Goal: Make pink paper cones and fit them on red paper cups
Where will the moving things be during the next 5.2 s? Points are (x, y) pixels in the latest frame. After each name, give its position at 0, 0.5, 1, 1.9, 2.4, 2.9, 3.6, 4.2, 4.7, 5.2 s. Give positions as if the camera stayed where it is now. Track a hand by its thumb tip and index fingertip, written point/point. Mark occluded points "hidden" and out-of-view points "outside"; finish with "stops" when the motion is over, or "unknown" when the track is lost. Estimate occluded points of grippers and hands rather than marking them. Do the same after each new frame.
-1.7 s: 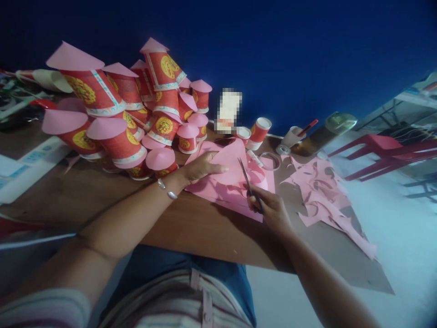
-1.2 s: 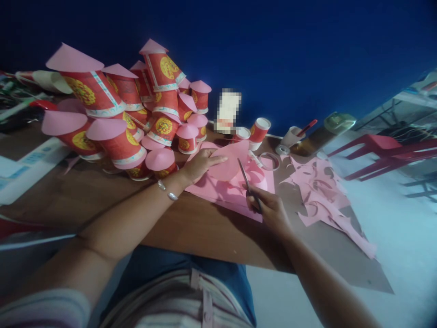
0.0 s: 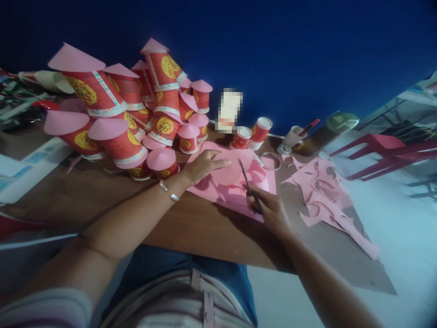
pink paper offcut: (249, 159) (250, 161) (252, 163) (255, 169) (258, 171) (256, 172) (258, 176) (258, 176) (259, 176) (264, 177)

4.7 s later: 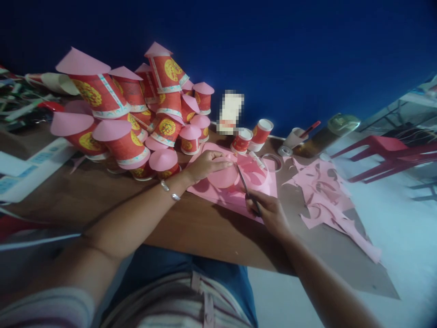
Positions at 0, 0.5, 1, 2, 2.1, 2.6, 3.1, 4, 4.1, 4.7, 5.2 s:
black-handled scissors: (247, 192) (249, 190) (265, 184) (283, 163) (273, 162) (295, 164) (280, 163) (285, 157) (285, 157) (283, 155) (250, 167)
pink paper circle: (223, 171) (223, 171) (226, 161) (233, 158) (235, 164) (271, 162) (256, 168) (261, 160) (260, 160) (256, 160) (227, 168)
pink paper offcut: (259, 178) (265, 179) (278, 175) (360, 206) stops
left hand: (235, 165)/(225, 168) (234, 164)/(227, 167) (225, 151)/(218, 160) (223, 157)/(224, 155) (224, 160)/(227, 160) (237, 191)/(232, 183) (235, 208)/(237, 210) (255, 228)/(269, 215) (249, 244)/(265, 220) (249, 193)/(248, 188) (233, 169)/(230, 169)
right hand: (246, 199)/(238, 190) (248, 198)/(242, 189) (262, 189)/(258, 185) (273, 168)/(275, 162) (259, 167)/(261, 161) (278, 167)/(287, 162) (264, 170)/(269, 164) (270, 165)/(277, 161) (269, 164)/(276, 159) (264, 164)/(272, 159) (235, 174)/(241, 165)

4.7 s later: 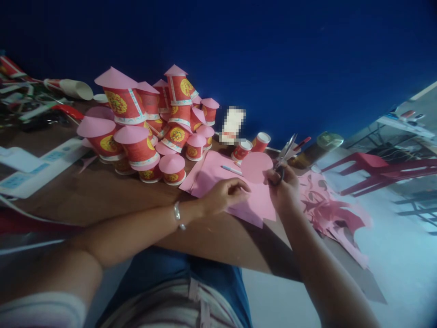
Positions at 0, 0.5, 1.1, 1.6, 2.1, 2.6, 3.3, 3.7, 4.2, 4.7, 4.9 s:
black-handled scissors: (280, 164) (250, 172) (248, 178) (245, 189) (241, 190) (240, 189) (240, 189) (240, 189) (242, 190) (255, 195) (259, 196)
pink paper circle: (257, 168) (231, 174) (222, 167) (222, 166) (225, 171) (225, 170) (225, 171) (225, 171) (223, 167) stops
left hand: (251, 196)/(249, 192) (236, 174)/(233, 175) (225, 166)/(219, 168) (223, 165)/(222, 165) (227, 170)/(224, 170) (226, 169)/(223, 171) (226, 169)/(223, 171) (226, 169)/(225, 170) (224, 165)/(221, 167) (221, 161)/(218, 165) (224, 165)/(219, 165)
right hand: (264, 171)/(271, 167) (238, 179)/(243, 171) (242, 186)/(244, 179) (241, 198)/(238, 190) (238, 199)/(234, 191) (239, 199)/(235, 190) (239, 199)/(235, 191) (239, 199)/(234, 191) (243, 199)/(236, 191) unknown

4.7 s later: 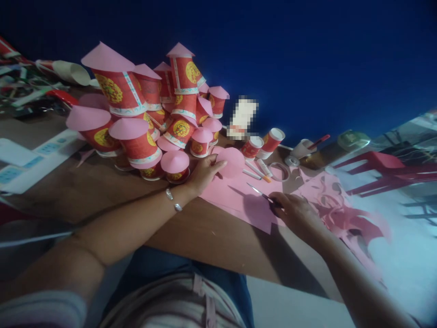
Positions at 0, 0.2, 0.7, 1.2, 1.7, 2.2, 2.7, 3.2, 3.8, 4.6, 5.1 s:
black-handled scissors: (265, 198) (269, 201) (290, 209) stops
pink paper circle: (230, 163) (231, 164) (232, 168) (229, 173) (235, 181) (235, 184) (233, 187) (232, 187) (237, 186) stops
left hand: (230, 161)/(225, 165) (232, 165)/(227, 164) (233, 168)/(230, 167) (231, 165)/(221, 170) (238, 175)/(229, 178) (238, 177)/(232, 181) (239, 180)/(233, 185) (238, 176)/(231, 181) (234, 174)/(226, 177) (227, 183)/(228, 179) (225, 175)/(230, 166)

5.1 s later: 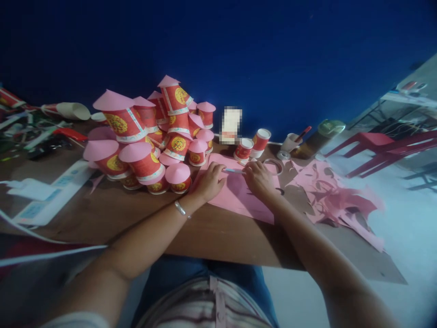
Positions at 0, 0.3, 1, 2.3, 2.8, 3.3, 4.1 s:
white glue stick: (255, 162) (260, 166) (258, 164) (246, 170) (240, 173) (247, 170) (238, 175)
left hand: (224, 178)/(227, 169) (228, 176)/(230, 172) (225, 174)/(228, 167) (228, 175)/(230, 163) (231, 175)/(230, 172) (220, 177)/(226, 172) (234, 177)/(232, 175)

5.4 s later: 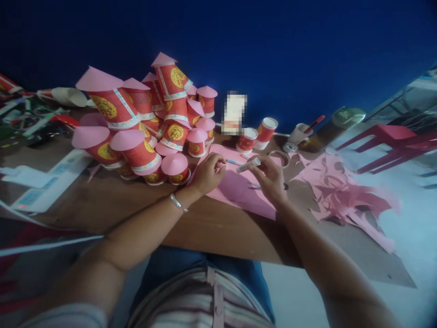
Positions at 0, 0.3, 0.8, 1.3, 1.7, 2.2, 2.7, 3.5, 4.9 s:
white glue stick: (249, 165) (239, 173) (234, 175) (234, 172) (236, 170) (234, 175) (239, 168) stops
left hand: (223, 167)/(224, 165) (220, 176)/(222, 176) stops
right hand: (247, 165)/(248, 165) (234, 176)/(235, 177) (230, 179)/(231, 179) (230, 176)/(231, 175) (234, 173)/(234, 172) (232, 178)/(231, 179) (237, 171)/(236, 171) (237, 170)/(236, 170) (239, 168)/(241, 168)

